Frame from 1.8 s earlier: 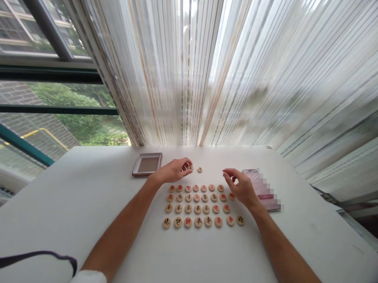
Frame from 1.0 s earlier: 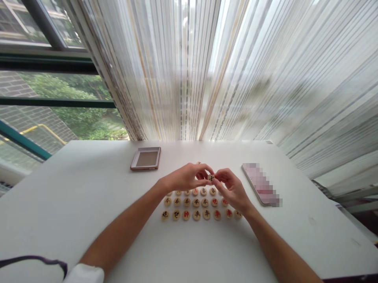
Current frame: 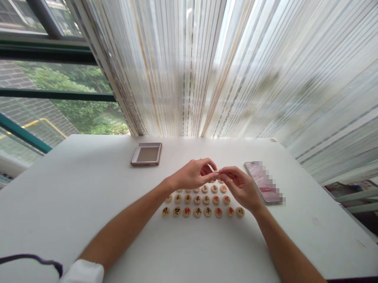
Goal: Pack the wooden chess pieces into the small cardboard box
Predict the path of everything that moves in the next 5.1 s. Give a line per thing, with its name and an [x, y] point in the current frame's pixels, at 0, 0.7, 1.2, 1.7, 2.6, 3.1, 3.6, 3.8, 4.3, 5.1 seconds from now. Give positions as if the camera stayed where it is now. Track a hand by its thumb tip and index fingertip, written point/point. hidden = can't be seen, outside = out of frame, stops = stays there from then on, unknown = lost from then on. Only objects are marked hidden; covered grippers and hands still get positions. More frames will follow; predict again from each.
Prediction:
round wooden chess piece with black character: [217, 174] [196, 152] [213, 175] [215, 174] [215, 172] [215, 172] stops
left hand: [221, 177]/[218, 174] [199, 153]/[199, 152] [215, 178]/[218, 173] [215, 175]/[214, 176] [219, 178]/[217, 174] [216, 172]/[215, 171] [222, 176]/[216, 173] [224, 177]/[216, 175] [218, 174]/[215, 174] [218, 177]/[218, 175]
right hand: [222, 177]/[220, 173] [230, 169]/[228, 166] [216, 179]/[216, 173] [218, 177]/[214, 171] [218, 175]/[216, 173] [217, 178]/[215, 170] [216, 180]/[215, 172] [215, 180]/[216, 174] [215, 180]/[216, 174] [218, 178]/[219, 172]

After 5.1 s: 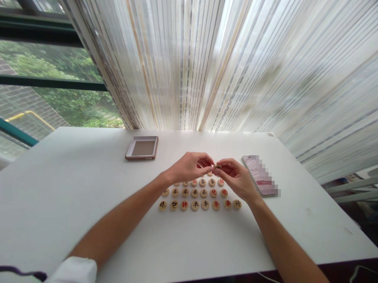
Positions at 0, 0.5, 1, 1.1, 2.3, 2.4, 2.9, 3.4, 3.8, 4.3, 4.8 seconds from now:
round wooden chess piece with black character: [216, 167] [215, 167] [215, 165] [214, 166] [214, 166] [214, 165] [223, 163] [227, 166] [229, 170] [229, 173] [228, 173]
round wooden chess piece with black character: [198, 154] [198, 154] [198, 154] [198, 154] [198, 154] [198, 154] [198, 154] [198, 154] [198, 154] [202, 150] [211, 163]
left hand: [216, 171]/[216, 169] [215, 170]/[216, 168] [215, 168]/[214, 165] [215, 169]/[215, 165] [217, 168]/[218, 168] [216, 168]/[219, 166] [199, 155]/[201, 154] [194, 153]/[195, 150] [201, 157]/[204, 151] [203, 152]/[205, 150] [214, 170]/[213, 162]
right hand: [217, 172]/[217, 166] [217, 169]/[217, 166] [214, 173]/[212, 162] [214, 173]/[213, 163] [215, 172]/[214, 165] [217, 170]/[216, 164] [224, 166]/[223, 160] [225, 168]/[224, 165] [227, 170]/[226, 169] [226, 169]/[226, 171] [227, 167]/[225, 168]

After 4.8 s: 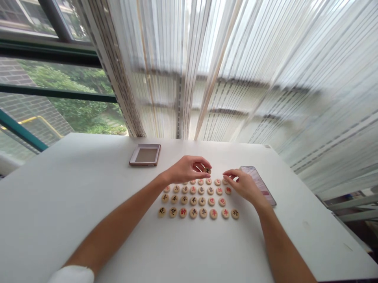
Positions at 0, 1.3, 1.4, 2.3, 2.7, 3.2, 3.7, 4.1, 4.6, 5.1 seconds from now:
round wooden chess piece with black character: [209, 171] [209, 178] [211, 178] [212, 178] [211, 175] [210, 175] [209, 177] [210, 175] [209, 177] [210, 180]
left hand: [211, 177]/[211, 170] [217, 182]/[210, 180] [218, 182]/[210, 180] [214, 178]/[214, 179] [214, 176]/[212, 174] [214, 184]/[214, 177] [209, 184]/[210, 178] [210, 182]/[211, 176] [214, 182]/[208, 178] [212, 180]/[208, 180]
right hand: [226, 176]/[224, 177] [211, 184]/[210, 178] [212, 184]/[210, 178] [212, 182]/[213, 178] [214, 179]/[211, 173] [214, 179]/[213, 176] [214, 179]/[212, 176] [213, 182]/[212, 174] [209, 185]/[209, 177] [207, 186]/[209, 179]

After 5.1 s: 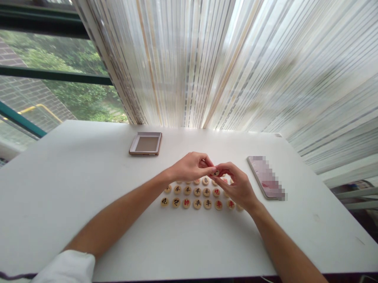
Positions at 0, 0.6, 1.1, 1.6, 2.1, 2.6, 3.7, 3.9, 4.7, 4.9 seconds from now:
round wooden chess piece with black character: [217, 172] [217, 168] [217, 169] [216, 167] [217, 167] [219, 168] [233, 160] stops
left hand: [218, 171]/[214, 171] [218, 172]/[216, 168] [219, 176]/[219, 171] [216, 173]/[217, 166] [223, 172]/[215, 169] [222, 171]/[219, 171] [204, 214]/[206, 200] [207, 217]/[207, 196] [204, 213]/[206, 191] [204, 213]/[206, 191]
right hand: [213, 177]/[215, 170] [217, 174]/[216, 165] [218, 172]/[219, 169] [219, 173]/[218, 165] [218, 176]/[218, 166] [220, 174]/[219, 168] [234, 161]/[233, 157] stops

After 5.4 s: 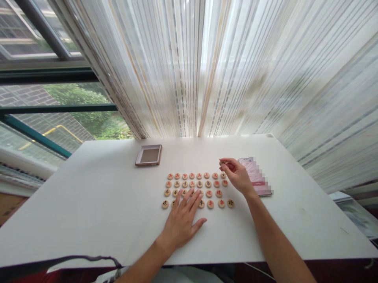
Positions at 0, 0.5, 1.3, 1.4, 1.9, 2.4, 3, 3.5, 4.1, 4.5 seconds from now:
round wooden chess piece with black character: [221, 164] [222, 164] [228, 192] stops
left hand: [204, 217]/[205, 195] [192, 214]/[195, 197] [163, 210]/[163, 195] [164, 209]/[163, 196] [164, 210]/[164, 196] [164, 210]/[163, 196] [163, 209]/[163, 196] [164, 210]/[166, 195] [168, 202]/[167, 185] [166, 194]/[164, 178]
right hand: [221, 165]/[220, 161] [221, 166]/[221, 162] [227, 189]/[229, 190] [226, 190]/[228, 191] [229, 186]/[230, 188] [223, 174]/[223, 174] [223, 180]/[226, 178] [229, 188]/[230, 184] [225, 198]/[223, 184] [225, 199]/[223, 185]

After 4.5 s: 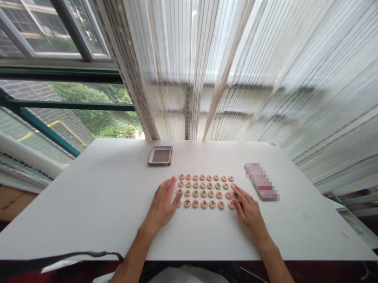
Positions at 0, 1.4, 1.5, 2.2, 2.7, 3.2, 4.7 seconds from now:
white cardboard box tray: [160, 156] [217, 195] [218, 196] [216, 200] [218, 199] [196, 176] [173, 160]
brown-edged cardboard box lid: [160, 157] [218, 197] [218, 198] [217, 202] [220, 200] [224, 202] [225, 167]
left hand: [179, 193]/[177, 177] [218, 220]/[221, 213] [215, 216]/[217, 206] [209, 219]/[214, 217] [204, 218]/[213, 218] [189, 200]/[195, 200] [168, 168]/[170, 166]
right hand: [235, 200]/[233, 187] [228, 203]/[224, 189] [231, 204]/[227, 189] [230, 209]/[224, 193] [235, 208]/[225, 193] [232, 211]/[229, 196] [234, 175]/[241, 162]

